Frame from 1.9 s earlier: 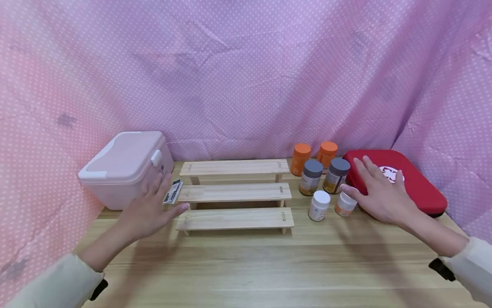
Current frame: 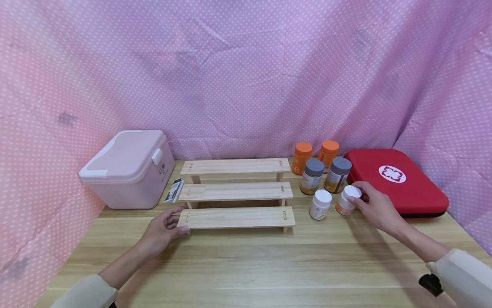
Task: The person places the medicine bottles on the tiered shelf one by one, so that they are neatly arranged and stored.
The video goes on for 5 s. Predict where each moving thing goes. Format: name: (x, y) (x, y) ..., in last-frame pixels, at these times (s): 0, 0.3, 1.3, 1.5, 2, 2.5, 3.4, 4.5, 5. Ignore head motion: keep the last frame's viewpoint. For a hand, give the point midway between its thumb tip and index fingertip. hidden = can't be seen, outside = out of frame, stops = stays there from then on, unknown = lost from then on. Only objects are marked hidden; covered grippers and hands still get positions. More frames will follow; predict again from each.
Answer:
white pill bottle with orange label: (348, 200) (349, 200) (351, 171) (332, 167) (280, 146) (236, 145) (217, 156) stops
right hand: (351, 194) (353, 195) (359, 164) (339, 159) (281, 137) (233, 134) (210, 148) (273, 156) (320, 178)

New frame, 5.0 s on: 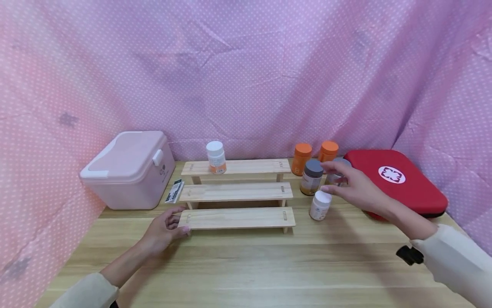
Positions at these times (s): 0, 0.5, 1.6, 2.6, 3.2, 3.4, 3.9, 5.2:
white pill bottle with white label: (320, 205) (320, 205) (320, 206) (313, 163) (266, 148) (260, 150) (257, 156) (257, 155)
right hand: (320, 178) (315, 197) (317, 200) (311, 154) (261, 140) (253, 143) (249, 148) (310, 154)

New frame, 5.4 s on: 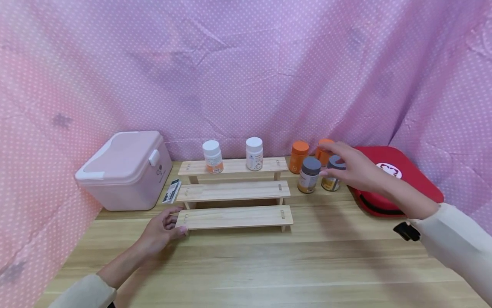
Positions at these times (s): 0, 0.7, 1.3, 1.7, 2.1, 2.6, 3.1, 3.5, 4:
gray-capped bottle with yellow label: (333, 173) (333, 173) (333, 173) (334, 173) (335, 173) (336, 175) (340, 188) (327, 191) (277, 184)
right hand: (320, 160) (333, 156) (336, 159) (334, 163) (335, 163) (337, 166) (343, 179) (331, 180) (280, 173)

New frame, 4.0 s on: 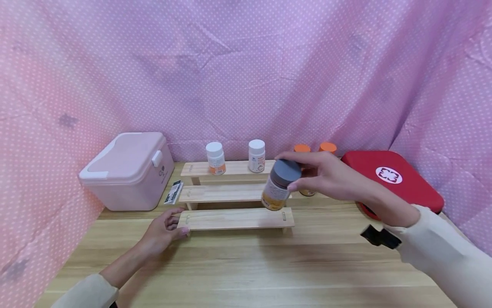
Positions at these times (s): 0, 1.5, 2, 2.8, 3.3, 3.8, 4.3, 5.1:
gray-capped bottle with yellow label: (280, 185) (219, 180) stops
gray-capped bottle with orange label: (307, 191) (307, 191) (307, 191) (307, 191) (307, 191) (307, 191) (313, 176) (311, 175)
right hand: (282, 174) (207, 172) (206, 170) (237, 177) (298, 193) (318, 173) (310, 165) (310, 167)

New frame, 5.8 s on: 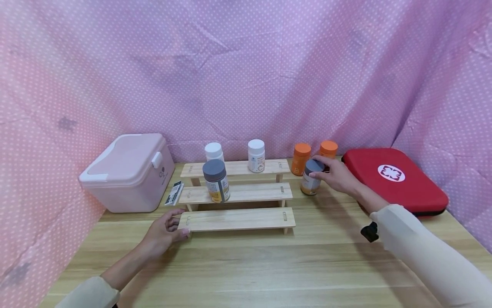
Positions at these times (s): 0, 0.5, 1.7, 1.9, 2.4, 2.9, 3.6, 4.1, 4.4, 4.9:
gray-capped bottle with orange label: (311, 177) (318, 174) (271, 178) (265, 177) stops
right hand: (311, 166) (318, 164) (269, 170) (261, 168) (256, 167) (256, 167) (293, 169) (319, 174) (327, 167) (336, 140)

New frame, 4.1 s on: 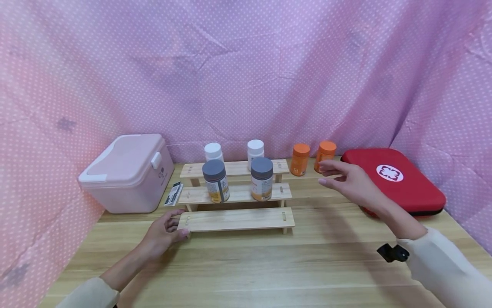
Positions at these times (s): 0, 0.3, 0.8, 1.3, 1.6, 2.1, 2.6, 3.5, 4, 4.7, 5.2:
orange pill bottle: (325, 155) (325, 155) (325, 155) (323, 157) (323, 156) (323, 156) (331, 157) (320, 183) (269, 202) (220, 212) (219, 210)
right hand: (318, 174) (325, 167) (335, 140) (324, 147) (325, 147) (325, 147) (336, 147) (329, 174) (275, 192) (214, 207) (211, 205)

